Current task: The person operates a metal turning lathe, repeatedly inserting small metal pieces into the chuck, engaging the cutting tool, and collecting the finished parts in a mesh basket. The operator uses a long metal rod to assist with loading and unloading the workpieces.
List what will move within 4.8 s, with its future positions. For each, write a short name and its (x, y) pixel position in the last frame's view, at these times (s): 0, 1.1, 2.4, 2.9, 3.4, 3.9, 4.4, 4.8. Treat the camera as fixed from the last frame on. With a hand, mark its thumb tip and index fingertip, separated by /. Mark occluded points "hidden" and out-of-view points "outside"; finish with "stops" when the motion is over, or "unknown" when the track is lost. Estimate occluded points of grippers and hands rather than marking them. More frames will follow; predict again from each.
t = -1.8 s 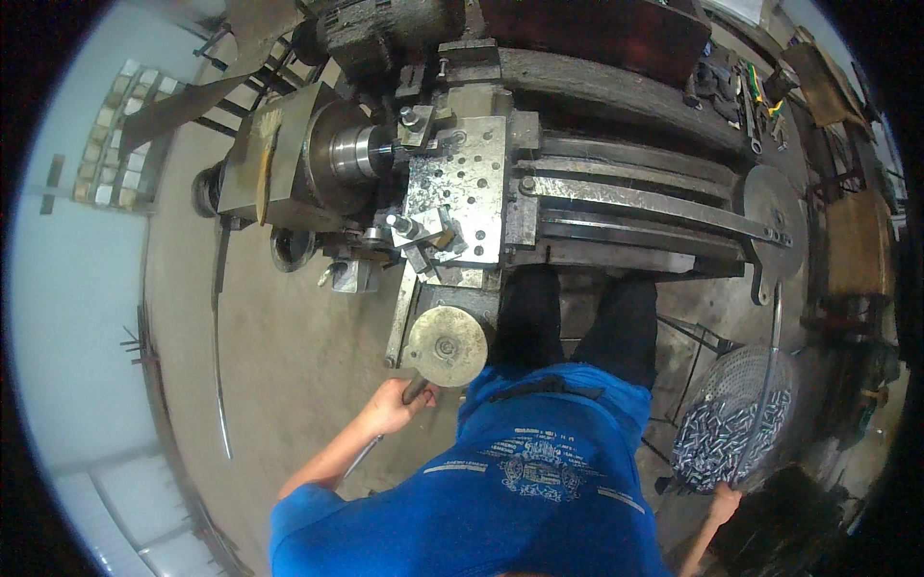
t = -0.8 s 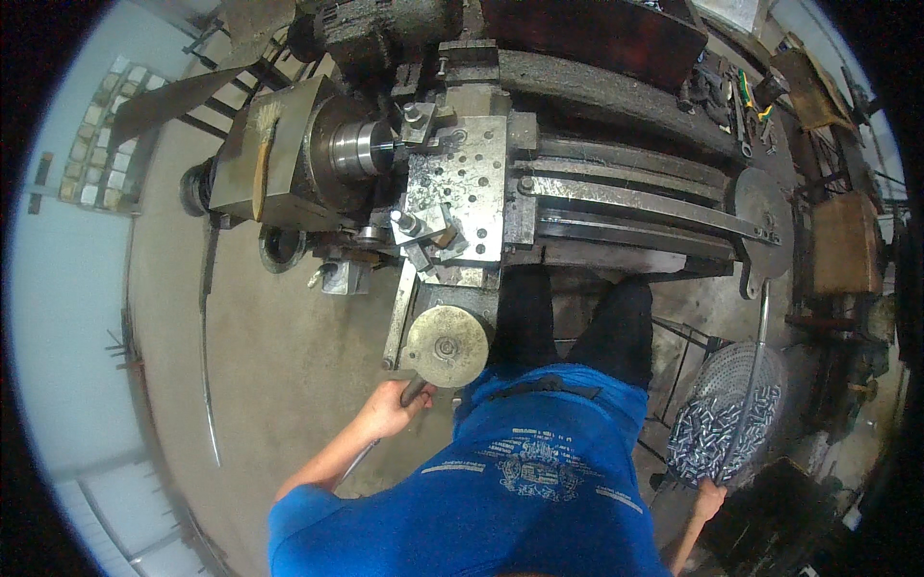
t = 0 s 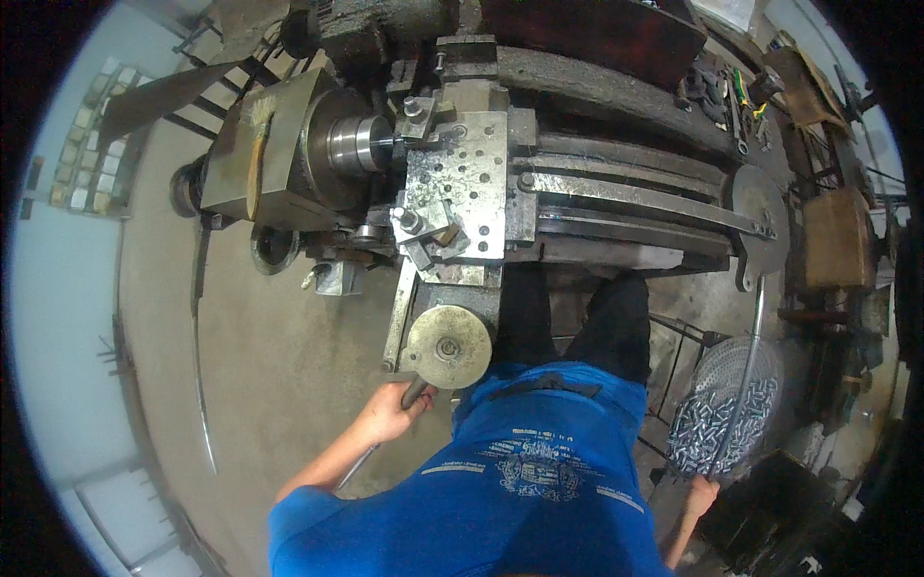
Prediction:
long steel collet lever: (196, 332) (196, 332) (196, 332) (196, 332) (196, 332) (200, 332) (238, 350) (217, 358)
carriage feed lever with large gray disc: (758, 320) (751, 322) (802, 266) (813, 294) (821, 335) stops
perforated lathe tool slide: (461, 185) (453, 179) (454, 193) (514, 174) (463, 186) stops
left hand: (426, 402)/(432, 395) (424, 398)/(428, 392) (415, 408)/(409, 399) (323, 277)/(311, 272) (330, 273)/(320, 270) (195, 351)/(192, 349) (252, 384)/(255, 400) (253, 381)/(237, 376)
right hand: (694, 480)/(701, 482) (687, 477)/(696, 480) (817, 282)/(822, 283) (787, 331)/(801, 318) (779, 241)/(776, 221) (393, 138)/(388, 126) (388, 137)/(385, 134) (417, 170)/(384, 156)

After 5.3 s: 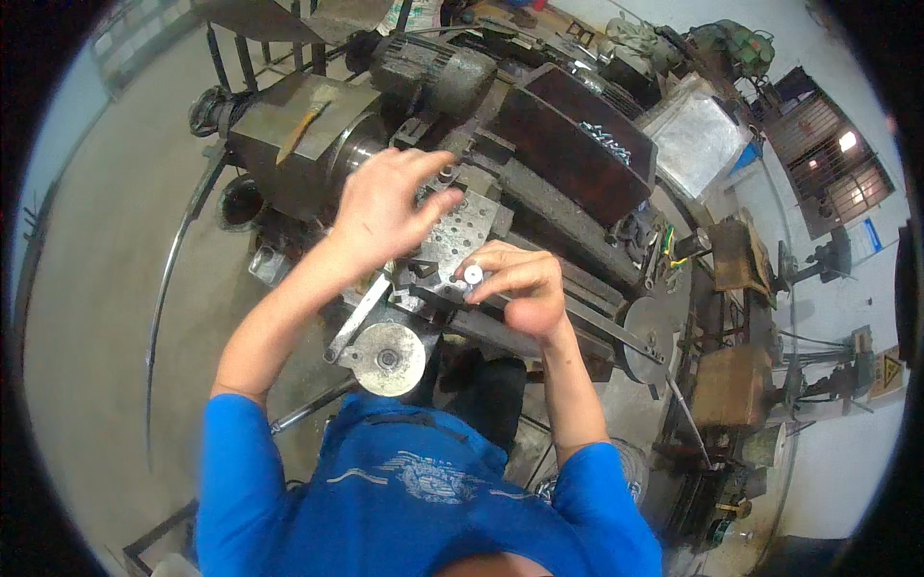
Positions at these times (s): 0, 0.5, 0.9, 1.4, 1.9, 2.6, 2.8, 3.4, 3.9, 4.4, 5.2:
wooden-handled brush: (302, 127) (302, 127) (302, 127) (311, 119) (386, 185) (378, 152) (332, 113) hidden hidden hidden (305, 133)
small metal workpiece: (474, 274) (477, 297) (506, 237) (591, 130) hidden hidden hidden hidden hidden hidden hidden
small metal workpiece: hidden hidden hidden hidden hidden hidden hidden hidden hidden (587, 416) (448, 277)
left hand: (451, 206)/(448, 167) (458, 236)/(458, 207) (342, 217)/(345, 191) (307, 158)/(295, 130) (366, 202)/(371, 185) (366, 175)/(370, 162) (319, 135)/(319, 121) (262, 136)/(263, 107) (246, 159)/(243, 125) (369, 268)/(384, 239) (430, 277)/(412, 284)
right hand: (508, 322)/(472, 290) (509, 330)/(483, 311) (526, 288)/(508, 252) (587, 183)/(590, 139) (571, 327)/(572, 299) (581, 357)/(582, 332) (589, 369)/(587, 342) (628, 442)/(637, 425) (563, 486)/(567, 485) (567, 452)/(577, 423) (461, 319)/(448, 289)

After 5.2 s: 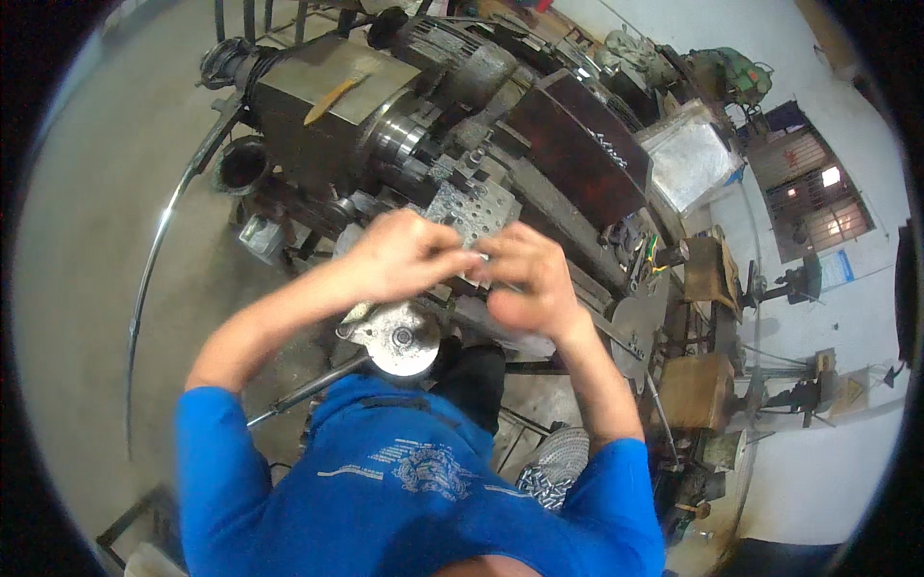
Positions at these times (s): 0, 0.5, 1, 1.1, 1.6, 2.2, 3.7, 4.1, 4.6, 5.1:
long steel collet lever: (156, 238) (156, 238) (153, 240) (153, 239) (125, 190) (139, 191) stops
carriage feed lever with large gray disc: (661, 415) (661, 415) (661, 415) (661, 415) (661, 415) (661, 415) (608, 417) (607, 418) stops
perforated lathe tool slide: (474, 213) (474, 213) (474, 213) (474, 213) (474, 213) (474, 213) (465, 224) (474, 223) (441, 216) (432, 219)
small metal workpiece: (481, 258) (419, 165) (416, 165) (419, 169) (434, 165) (427, 157) stops
left hand: (468, 256)/(443, 261) (140, 270)/(137, 251) (137, 309)/(137, 303) (137, 306)/(137, 299) (87, 246)/(87, 238) (248, 229)/(248, 217) (317, 389)/(314, 378) (316, 389)/(317, 376) (317, 385)/(322, 376) (314, 388)/(332, 383)
right hand: (491, 300)/(481, 269) (431, 176)/(427, 168) (430, 178)/(422, 159) (436, 180)/(429, 162) (440, 174)/(438, 160) (605, 355)/(604, 331) (593, 452)/(603, 451) (589, 454)/(599, 453) (556, 530)/(561, 535) (554, 536)/(559, 544)

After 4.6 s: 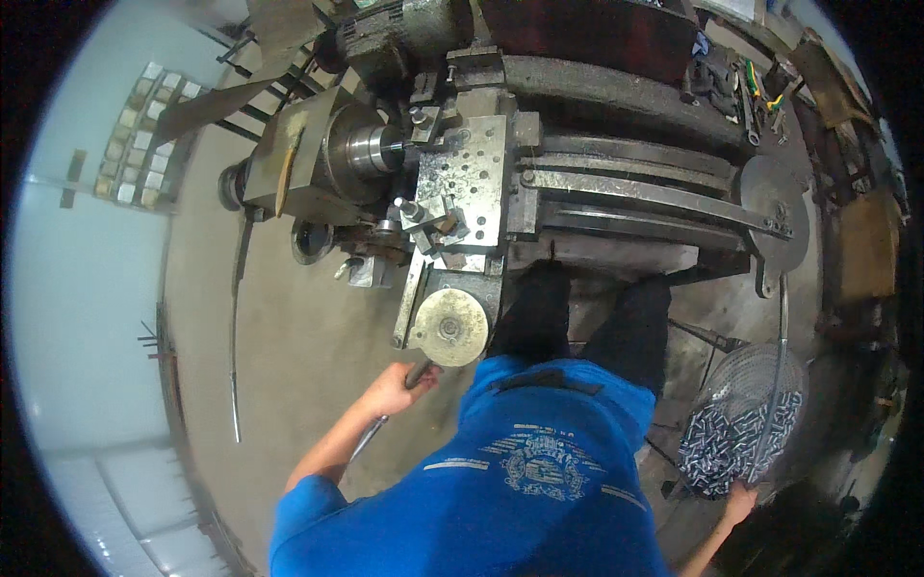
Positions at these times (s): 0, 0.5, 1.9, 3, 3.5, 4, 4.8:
carriage feed lever with large gray disc: (784, 325) (788, 323) (785, 321) (781, 329) (779, 331) (775, 332) (765, 310)
right hand: (739, 482)/(745, 486) (738, 489)/(744, 497) (723, 493)/(728, 500) (712, 500)/(716, 506) (713, 499)/(717, 503) (707, 500)/(712, 507) (760, 365)/(786, 352)

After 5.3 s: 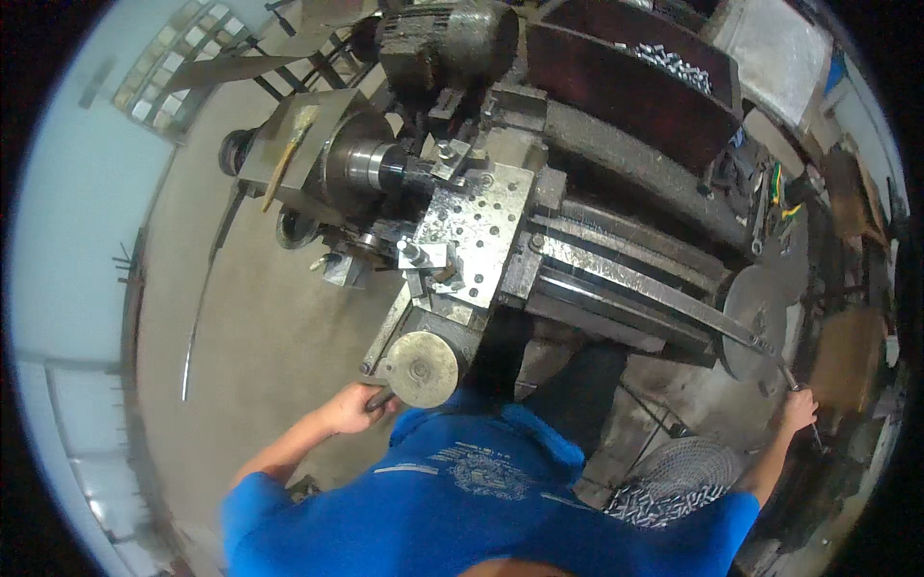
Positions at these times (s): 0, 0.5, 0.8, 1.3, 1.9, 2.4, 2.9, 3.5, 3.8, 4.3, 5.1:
long steel collet lever: (205, 281) (205, 281) (205, 281) (205, 281) (209, 280) (217, 290) (215, 283) (233, 305) (215, 315) (198, 325) (198, 325)
carriage feed lever with large gray disc: (791, 381) (773, 420) (738, 498) stops
small metal workpiece: (396, 169) (396, 169) (396, 169) (396, 169) (420, 166) (400, 161) (418, 164) (428, 166) (377, 229) (421, 335) hidden
left hand: (380, 412)/(392, 406) (343, 296)/(338, 287) (344, 257)/(335, 257) (344, 261)/(335, 257) (202, 293)/(203, 297) (212, 305)/(217, 318) (210, 296)/(214, 308) (252, 333)/(243, 337) (248, 332)/(233, 319) (409, 302)/(405, 235) (301, 191)/(300, 176)
right hand: (795, 393)/(801, 391) (764, 416)/(794, 406) (722, 440)/(731, 429) (723, 353)/(727, 325) (443, 181)/(450, 163) (407, 158)/(405, 144) (421, 167)/(422, 159) (439, 163)/(437, 156) (424, 263)/(397, 235) (466, 384)/(446, 341) (628, 237)/(618, 192)

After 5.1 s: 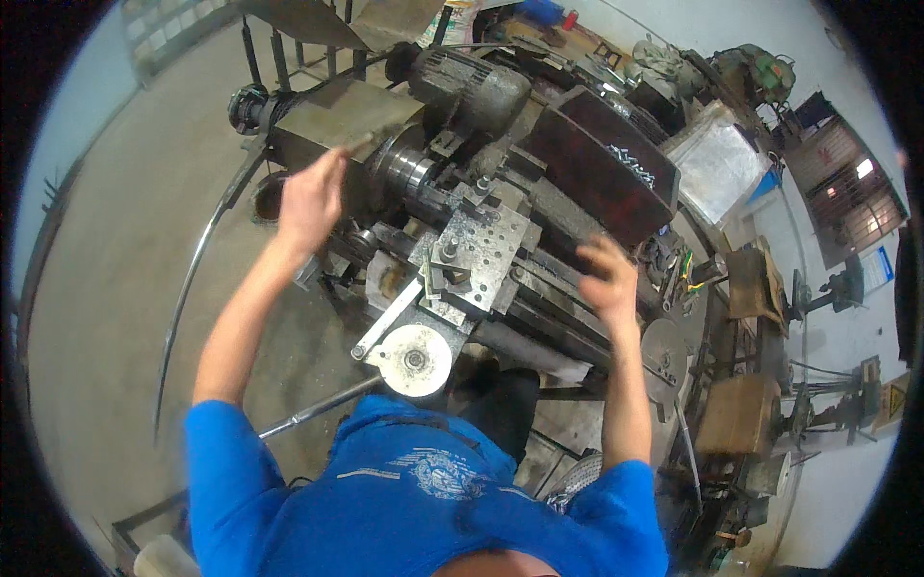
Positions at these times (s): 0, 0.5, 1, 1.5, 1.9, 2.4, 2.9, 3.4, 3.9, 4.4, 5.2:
wooden-handled brush: (358, 144) (418, 188) (425, 196) (374, 112) hidden hidden hidden (347, 129) stops
small metal workpiece: hidden hidden hidden hidden hidden hidden (595, 455) (534, 356) (476, 292) (431, 190) (427, 192)
left hand: (349, 170)/(350, 155) (406, 205)/(404, 199) (406, 211)/(407, 203) (350, 137)/(360, 115) (297, 130)/(300, 110) (289, 143)/(292, 121) (411, 253)/(421, 237) (527, 354)/(512, 363) (465, 293)/(458, 301) (184, 240)/(191, 224) (180, 313)/(179, 311)
right hand: (588, 279)/(587, 247) (604, 348)/(604, 323) (607, 359)/(608, 334) (628, 413)/(633, 391) (629, 485)/(634, 478) (551, 500)/(554, 504) (576, 479)/(583, 458) (526, 399)/(525, 364) (484, 334)/(471, 307) (447, 204)/(438, 190) (444, 203)/(433, 189)

